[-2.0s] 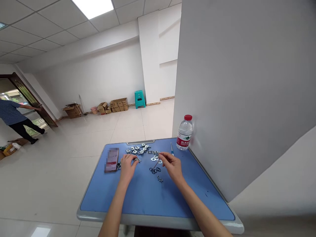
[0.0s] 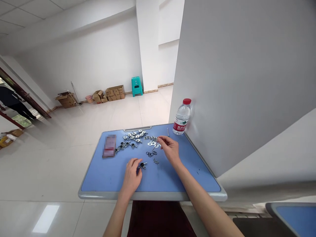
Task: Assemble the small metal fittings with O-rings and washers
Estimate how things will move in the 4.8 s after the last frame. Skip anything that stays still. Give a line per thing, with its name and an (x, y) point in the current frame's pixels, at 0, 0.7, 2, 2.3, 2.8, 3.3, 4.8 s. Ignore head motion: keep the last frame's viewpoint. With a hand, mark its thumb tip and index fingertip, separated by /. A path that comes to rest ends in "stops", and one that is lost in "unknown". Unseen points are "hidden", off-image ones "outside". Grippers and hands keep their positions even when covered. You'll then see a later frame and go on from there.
small red-handled screwdriver: (156, 144) (168, 139) (164, 144) (164, 139) (162, 139) (161, 138) (152, 158)
small metal insert: hidden hidden hidden hidden hidden (157, 136) (146, 163)
left hand: (138, 169)/(143, 160) (144, 170)/(148, 164) (145, 169)/(146, 166) stops
right hand: (158, 138)/(157, 139) (168, 133)/(165, 135) (161, 135)/(161, 140) (159, 137)/(159, 140) (157, 138)/(157, 140) (156, 136)/(157, 140) (148, 163)/(149, 165)

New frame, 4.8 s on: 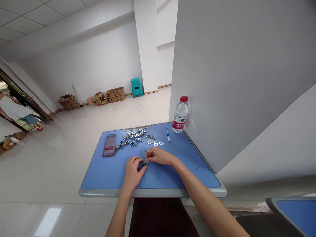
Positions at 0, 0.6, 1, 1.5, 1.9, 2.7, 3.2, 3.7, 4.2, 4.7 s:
small red-handled screwdriver: (151, 155) (151, 157) (150, 157) (149, 157) (159, 145) (158, 147) (157, 146) (151, 150) (149, 155) (150, 157)
black rubber O-ring: hidden hidden hidden hidden hidden (153, 151) (152, 149) (145, 154) (144, 160) (145, 161)
right hand: (147, 160)/(148, 163) (148, 162)/(148, 163) (148, 160)/(149, 162) (147, 159)/(146, 161) (155, 146)/(154, 149) (156, 151)/(155, 152) (155, 149)/(155, 152) (148, 152)/(147, 154) (146, 157)/(144, 159) (145, 158)/(147, 163)

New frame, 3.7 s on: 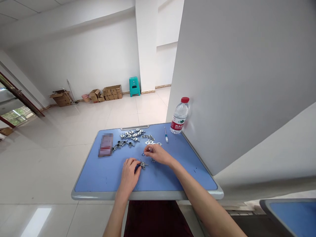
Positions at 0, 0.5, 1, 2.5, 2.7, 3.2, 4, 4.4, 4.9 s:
small red-handled screwdriver: (150, 151) (147, 156) (148, 158) hidden hidden hidden (146, 153) (144, 158) (146, 155)
black rubber O-ring: (143, 155) (142, 161) (143, 162) hidden hidden hidden hidden hidden hidden
flat silver washer: (159, 144) (159, 144) (159, 144) (159, 144) (159, 144) (160, 145) (139, 157) (136, 159) (134, 160)
left hand: (139, 167)/(142, 164) (139, 166)/(142, 165) (139, 166)/(141, 164) (136, 166)/(140, 163) (136, 166)/(140, 163) (136, 166)/(140, 163) (137, 162)/(139, 162) (135, 161)/(135, 167) (132, 160)/(132, 168)
right hand: (146, 153)/(145, 155) (144, 158)/(142, 160) (143, 159)/(145, 164) (160, 143)/(159, 143) (160, 143)/(160, 142) (161, 145)/(160, 144) (140, 156)/(138, 154) (140, 160)/(136, 160) (139, 161)/(137, 163)

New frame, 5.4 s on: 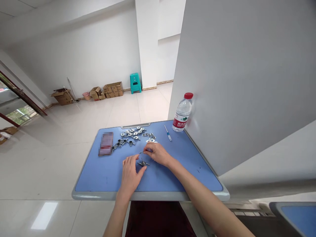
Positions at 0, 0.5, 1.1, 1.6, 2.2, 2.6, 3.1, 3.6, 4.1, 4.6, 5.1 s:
small red-handled screwdriver: (149, 151) (148, 156) (152, 154) (153, 154) (152, 158) (152, 162) (152, 163) (162, 149) (156, 154) (155, 153) (153, 153)
flat silver washer: (141, 153) (142, 162) stops
black rubber O-ring: hidden hidden hidden hidden hidden hidden hidden hidden (152, 152) (152, 151) (146, 150)
left hand: (143, 165)/(141, 157) (141, 165)/(140, 156) (144, 166)/(142, 162) stops
right hand: (146, 152)/(144, 154) (146, 160)/(144, 162) (148, 155)/(146, 158) (149, 155)/(148, 158) (151, 160)/(150, 164) (151, 164)/(151, 167) (151, 163)/(153, 167) (160, 151)/(159, 154) (156, 154)/(156, 158) (156, 153)/(156, 158) (151, 153)/(147, 155)

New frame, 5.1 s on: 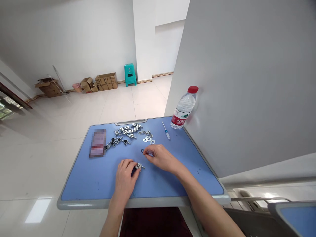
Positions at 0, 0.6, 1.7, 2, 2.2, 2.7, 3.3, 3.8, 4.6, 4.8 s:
small red-handled screwdriver: (150, 154) (146, 160) (143, 164) (144, 164) (145, 162) (145, 163) (145, 160) (142, 159) stops
black rubber O-ring: (142, 151) (139, 164) hidden hidden hidden hidden hidden hidden hidden hidden
right hand: (148, 155)/(144, 157) (144, 163)/(140, 167) (145, 162)/(142, 167) (146, 163)/(141, 167) (146, 161)/(142, 165) (143, 162)/(142, 166) (142, 149)/(145, 157) (139, 154)/(140, 158) (141, 158)/(134, 155) (142, 158)/(132, 153)

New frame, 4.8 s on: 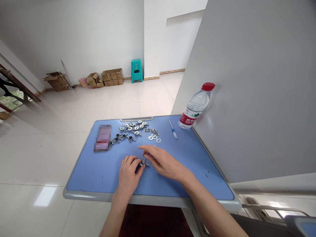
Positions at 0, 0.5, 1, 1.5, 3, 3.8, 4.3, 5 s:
small red-handled screwdriver: (147, 156) (147, 157) (146, 157) (147, 156) (147, 153) (161, 177) (149, 155) (148, 161)
right hand: (147, 155)/(138, 150) (148, 154)/(139, 151) (147, 154)/(140, 154) (146, 155)/(139, 152) (149, 149)/(143, 148) (147, 163)/(148, 166) (151, 148)/(145, 146) (145, 157)/(142, 157)

